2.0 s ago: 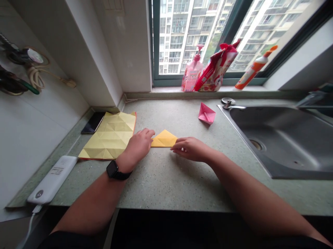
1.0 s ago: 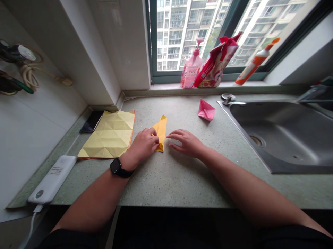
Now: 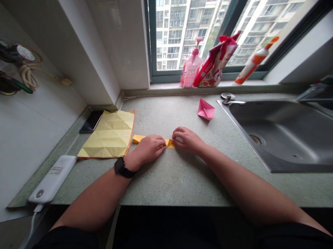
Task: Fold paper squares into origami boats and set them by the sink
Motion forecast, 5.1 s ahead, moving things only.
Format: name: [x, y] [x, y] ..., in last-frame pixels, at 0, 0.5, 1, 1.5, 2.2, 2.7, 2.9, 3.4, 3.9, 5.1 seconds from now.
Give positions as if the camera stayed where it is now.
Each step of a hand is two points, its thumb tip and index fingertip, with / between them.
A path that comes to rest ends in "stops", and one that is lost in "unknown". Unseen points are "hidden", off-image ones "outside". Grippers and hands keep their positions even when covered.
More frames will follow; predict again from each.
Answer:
golden-yellow folded origami paper: [153, 142] [154, 142] [154, 143] [154, 143] [154, 143] [154, 143] [154, 143] [154, 143] [154, 146] [170, 136]
left hand: [164, 147]/[166, 149] [166, 150]/[169, 150] [165, 151]/[166, 152] [165, 151]/[166, 153] [165, 151]/[166, 153] [165, 151]/[166, 152] [165, 151]/[166, 152] [164, 150]/[165, 152] [145, 134]/[147, 132] [159, 147]/[161, 149]
right hand: [173, 140]/[172, 142] [174, 140]/[173, 141] [169, 144]/[170, 137] [169, 144]/[170, 131] [173, 140]/[173, 128] [172, 140]/[171, 128] [171, 142]/[170, 129] [169, 144]/[169, 130] [169, 143]/[164, 140] [174, 137]/[171, 129]

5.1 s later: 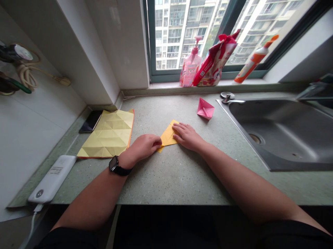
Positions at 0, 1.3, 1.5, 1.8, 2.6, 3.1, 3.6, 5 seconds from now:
golden-yellow folded origami paper: [170, 136] [169, 134] [169, 135] [167, 135] [168, 134] [169, 136] [168, 136] [173, 129]
left hand: [158, 146]/[161, 148] [159, 146]/[164, 149] [155, 145]/[162, 150] [153, 148]/[159, 151] [160, 146]/[160, 135] [156, 147]/[158, 136] [157, 147]/[162, 136] [160, 137]/[162, 137]
right hand: [173, 136]/[170, 128] [169, 148]/[165, 150] [168, 149]/[165, 149] [168, 148]/[165, 150] [168, 149]/[165, 150] [166, 158]/[157, 150] [168, 147]/[167, 149] [180, 126]/[181, 124]

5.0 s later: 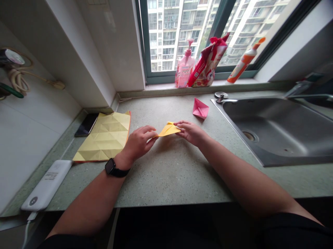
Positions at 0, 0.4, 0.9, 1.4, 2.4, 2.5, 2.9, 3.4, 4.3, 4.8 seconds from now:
golden-yellow folded origami paper: [169, 129] [165, 127] [162, 134] stops
left hand: [157, 138]/[158, 137] [148, 125]/[148, 124] [156, 142]/[160, 136] [161, 157]/[162, 147] [160, 151]/[164, 150] [160, 150]/[165, 149] [156, 151]/[165, 155] [154, 150]/[163, 154] stops
right hand: [176, 127]/[178, 124] [190, 113]/[190, 116] [174, 131]/[172, 130] [170, 144]/[164, 144] [167, 146]/[166, 147] [167, 146]/[166, 147] [167, 146]/[166, 146] [167, 145]/[166, 146] [162, 154]/[164, 145] [162, 153]/[165, 146]

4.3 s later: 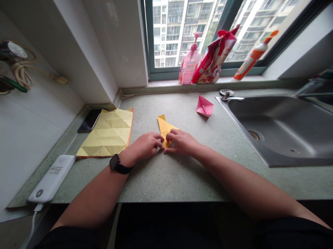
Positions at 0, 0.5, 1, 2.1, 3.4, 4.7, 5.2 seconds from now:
golden-yellow folded origami paper: [165, 131] [165, 130] [167, 132] [167, 132] [162, 136] [156, 135] [156, 136]
left hand: [156, 146]/[164, 151] [157, 147]/[164, 151] [158, 147]/[165, 151] [162, 148]/[166, 150] [159, 144]/[161, 140] [165, 149]/[171, 143] [166, 150]/[169, 146]
right hand: [164, 151]/[167, 143] [164, 150]/[168, 143] [170, 143]/[174, 139] [170, 142]/[175, 139] [182, 130]/[175, 126] [173, 137]/[172, 138] [175, 138]/[174, 135]

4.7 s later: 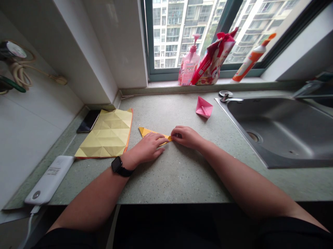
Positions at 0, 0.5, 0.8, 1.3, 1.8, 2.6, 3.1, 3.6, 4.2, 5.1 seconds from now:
golden-yellow folded origami paper: [155, 136] [156, 137] [155, 137] [156, 136] [156, 136] [156, 137] [156, 137] [156, 136] [156, 139] [166, 144]
left hand: [164, 150]/[170, 144] [165, 151]/[169, 146] [163, 148]/[166, 149] [161, 147]/[165, 150] [164, 149]/[169, 146] [165, 152]/[169, 147] [177, 152]/[175, 139] [170, 147]/[168, 147] [145, 136]/[142, 133] [165, 150]/[161, 134]
right hand: [172, 138]/[171, 139] [174, 138]/[173, 135] [170, 140]/[171, 133] [165, 142]/[169, 130] [171, 140]/[170, 131] [176, 138]/[171, 132] [176, 132]/[172, 131] [174, 135]/[171, 133] [174, 136]/[171, 135] [172, 131]/[168, 132]

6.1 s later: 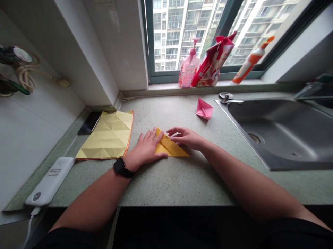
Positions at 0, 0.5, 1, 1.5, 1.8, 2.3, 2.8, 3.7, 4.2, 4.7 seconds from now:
golden-yellow folded origami paper: [167, 145] [167, 137] [171, 136] [170, 135] [172, 138] [176, 140] [174, 139] [171, 143] stops
left hand: [167, 156]/[163, 132] [165, 149]/[163, 125] [161, 142]/[163, 130] [161, 138]/[162, 128] [161, 139]/[165, 128] [168, 148]/[176, 132] [170, 149]/[172, 128] [159, 149]/[176, 146] [172, 153]/[177, 153] [171, 155]/[170, 136]
right hand: [169, 140]/[166, 134] [170, 138]/[167, 124] [174, 147]/[167, 124] [173, 142]/[166, 128] [175, 134]/[170, 128] [177, 131]/[174, 130] [175, 129]/[172, 131] [176, 128]/[173, 129] [171, 138]/[166, 139] [170, 137]/[165, 133]

